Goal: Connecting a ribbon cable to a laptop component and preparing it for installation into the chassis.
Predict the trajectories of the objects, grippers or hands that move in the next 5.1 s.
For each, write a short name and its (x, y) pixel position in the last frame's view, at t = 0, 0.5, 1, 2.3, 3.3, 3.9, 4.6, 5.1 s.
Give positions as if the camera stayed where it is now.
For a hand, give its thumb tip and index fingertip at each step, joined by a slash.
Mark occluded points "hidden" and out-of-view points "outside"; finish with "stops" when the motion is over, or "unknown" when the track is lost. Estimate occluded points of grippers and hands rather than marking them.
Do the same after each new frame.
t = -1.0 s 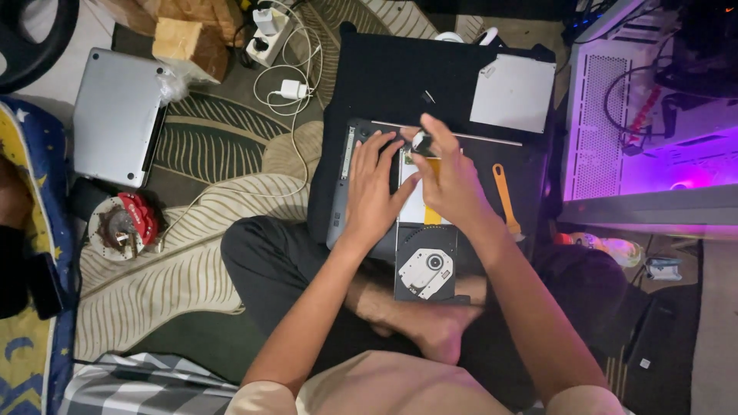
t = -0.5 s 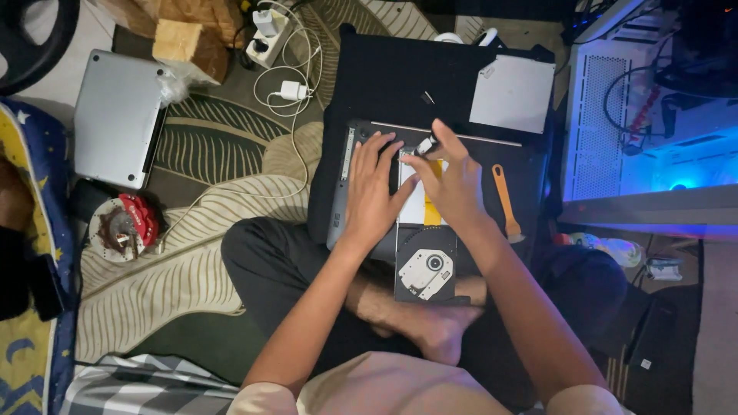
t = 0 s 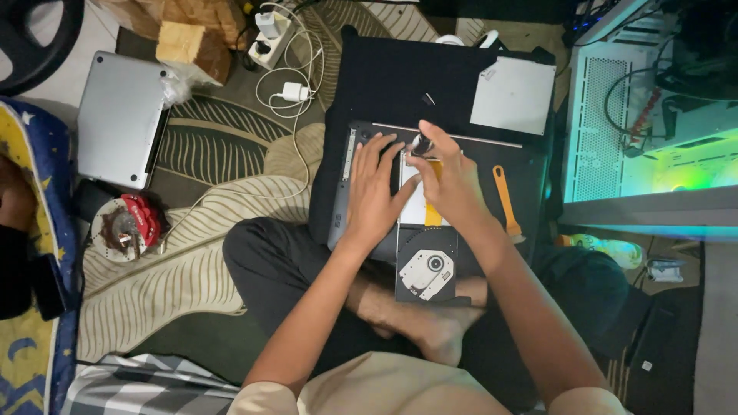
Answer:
laptop optical drive: (428, 231) (428, 231) (427, 231) (427, 231) (436, 230) (463, 250) (477, 261) (483, 269)
black and silver screwdriver: (420, 145) (425, 146) (419, 147) (415, 151) (468, 323) (538, 307) (545, 300) (535, 298)
left hand: (417, 177)/(403, 146) (416, 177)/(402, 146) (420, 177)/(402, 147) (415, 179)/(401, 147) (415, 181)/(394, 158) (404, 226)/(421, 225) (422, 249)/(454, 246) (429, 264)/(463, 252)
right hand: (415, 160)/(427, 124) (407, 162)/(429, 125) (419, 160)/(423, 122) (408, 163)/(421, 133) (447, 311)/(442, 307) (517, 296)/(515, 283) (522, 294)/(529, 288) (519, 303)/(502, 270)

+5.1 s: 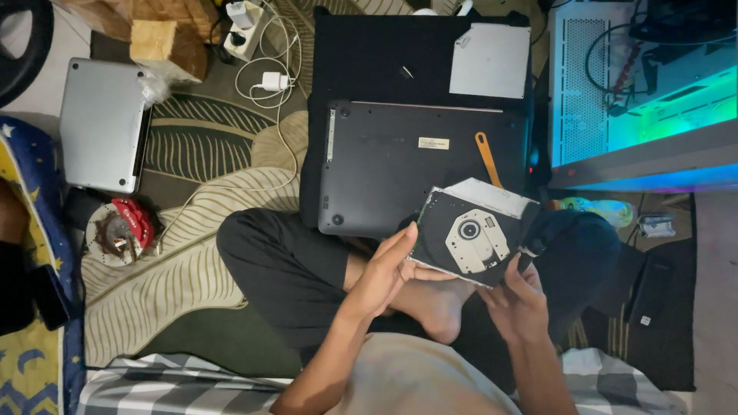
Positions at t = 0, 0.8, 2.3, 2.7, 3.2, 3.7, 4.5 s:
laptop optical drive: (473, 232) (450, 240) (452, 236) (446, 252) (439, 247) (452, 232) (436, 226)
black and silver screwdriver: (527, 256) (518, 251) (512, 250) (509, 269) (500, 259) (511, 250) (499, 252)
left hand: (417, 229)/(451, 216) (430, 249)/(428, 219) (438, 244)/(433, 216) (441, 240)/(435, 232) (423, 231)/(418, 232) (444, 244)/(436, 203) (416, 223)/(404, 199)
right hand: (511, 262)/(493, 233) (484, 245)/(495, 238) (476, 237)/(473, 247) (481, 255)/(481, 261) (474, 251)/(472, 248) (479, 230)/(472, 240) (468, 255)/(470, 222)

